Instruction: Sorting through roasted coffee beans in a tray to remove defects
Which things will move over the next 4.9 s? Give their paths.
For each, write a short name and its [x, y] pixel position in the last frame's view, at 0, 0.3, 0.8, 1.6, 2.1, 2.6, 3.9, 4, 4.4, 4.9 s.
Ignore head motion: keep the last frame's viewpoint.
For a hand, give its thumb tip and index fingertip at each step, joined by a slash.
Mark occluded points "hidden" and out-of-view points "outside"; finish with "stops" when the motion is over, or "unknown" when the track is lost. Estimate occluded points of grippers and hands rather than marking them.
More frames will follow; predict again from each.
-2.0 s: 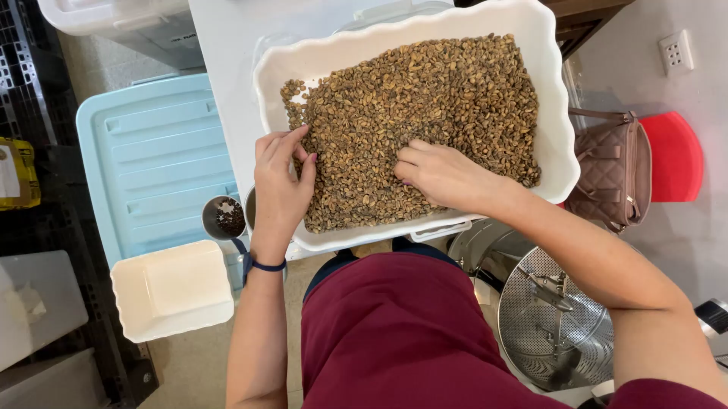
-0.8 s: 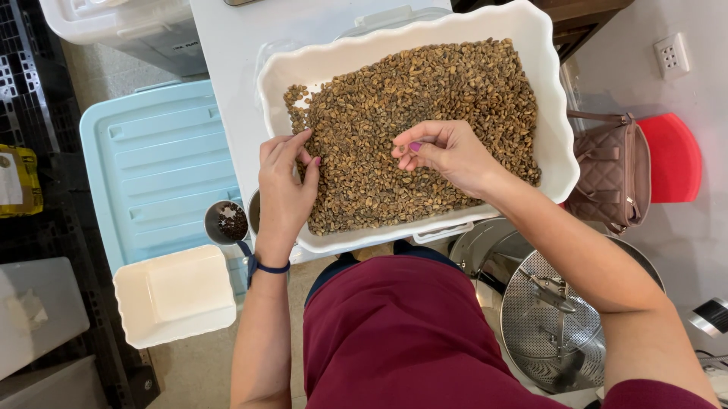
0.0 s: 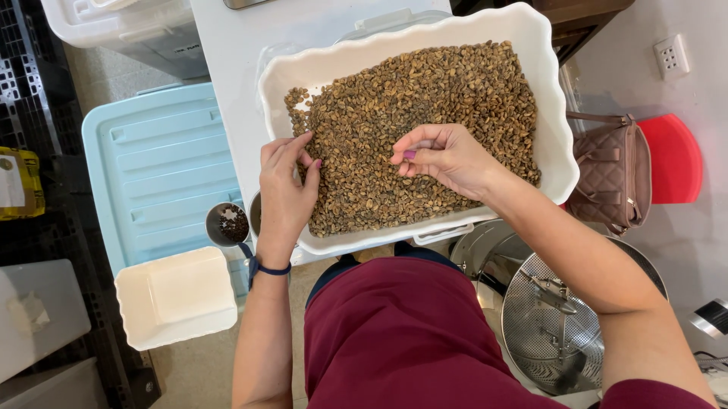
right hand: [405, 157]/[392, 148] [406, 158]/[395, 148] [406, 160]/[394, 153] [410, 160]/[387, 156] [419, 158]/[395, 160] [420, 161]/[398, 163] [381, 126]/[378, 121] [382, 126]/[378, 122] [386, 116]/[379, 118] [389, 122]/[375, 118]

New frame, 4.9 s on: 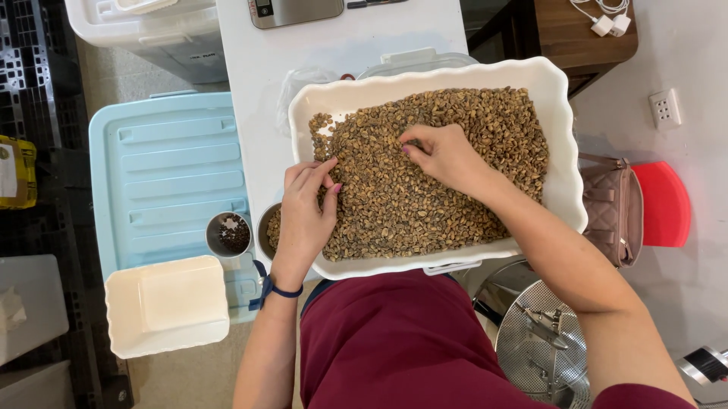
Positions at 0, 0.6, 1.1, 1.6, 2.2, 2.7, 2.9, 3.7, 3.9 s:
right hand: [412, 155]/[399, 150] [405, 154]/[401, 147] [412, 147]/[409, 159] [376, 167]/[364, 165] [383, 166]/[378, 163] [387, 160]/[382, 163] [390, 153]/[384, 157] [378, 173]/[370, 174] [390, 160]/[382, 168]

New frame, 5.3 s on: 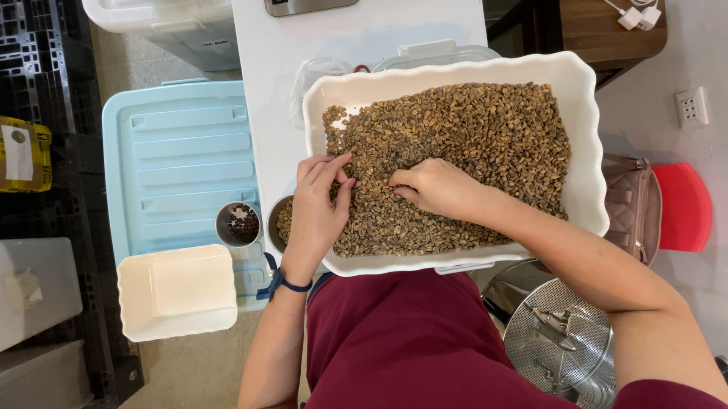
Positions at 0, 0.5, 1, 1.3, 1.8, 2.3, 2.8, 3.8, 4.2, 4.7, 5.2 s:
right hand: [401, 188]/[389, 186] [406, 192]/[402, 191] [407, 176]/[407, 187] [388, 199]/[382, 208] [383, 199]/[373, 200] [383, 203]/[382, 202] [383, 201]/[386, 208] [396, 193]/[402, 210] [450, 163]/[431, 168] [474, 131]/[465, 124] [492, 117]/[483, 122]

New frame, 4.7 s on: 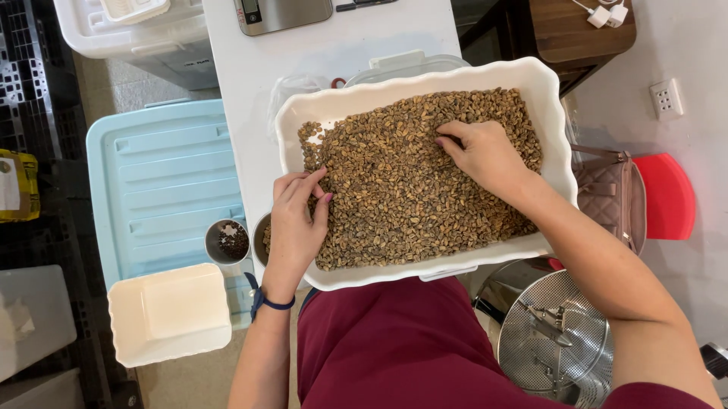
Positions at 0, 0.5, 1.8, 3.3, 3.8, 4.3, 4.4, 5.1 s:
right hand: [447, 138]/[437, 132] [462, 124]/[454, 129] [415, 149]/[408, 148] [442, 146]/[433, 155] [422, 142]/[408, 149] [425, 136]/[413, 137] [420, 146]/[408, 144] [405, 150]/[399, 150]

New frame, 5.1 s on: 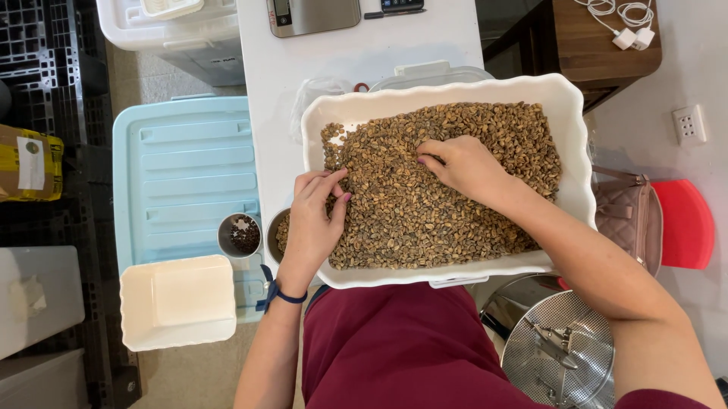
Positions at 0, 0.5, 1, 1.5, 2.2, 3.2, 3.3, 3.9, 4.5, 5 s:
right hand: [425, 157]/[418, 156] [427, 158]/[424, 156] [461, 139]/[445, 151] [438, 164]/[430, 162] [433, 166]/[420, 166] [461, 143]/[455, 153] [468, 150]/[462, 161] [471, 186]/[454, 190] [452, 195]/[441, 194] [453, 183]/[445, 191]

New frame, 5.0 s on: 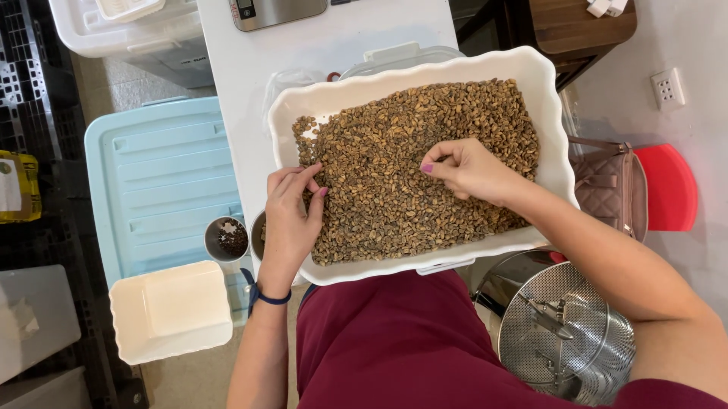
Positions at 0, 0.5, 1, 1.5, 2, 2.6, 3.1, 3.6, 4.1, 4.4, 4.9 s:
right hand: [429, 169]/[421, 177] [427, 160]/[424, 167] [440, 142]/[427, 138] [427, 129]/[416, 123] [424, 130]/[418, 129] [436, 130]/[425, 142] [438, 134]/[426, 145] [415, 164]/[400, 172] [421, 141]/[407, 138] [424, 154]/[411, 154] [388, 204]/[375, 203]

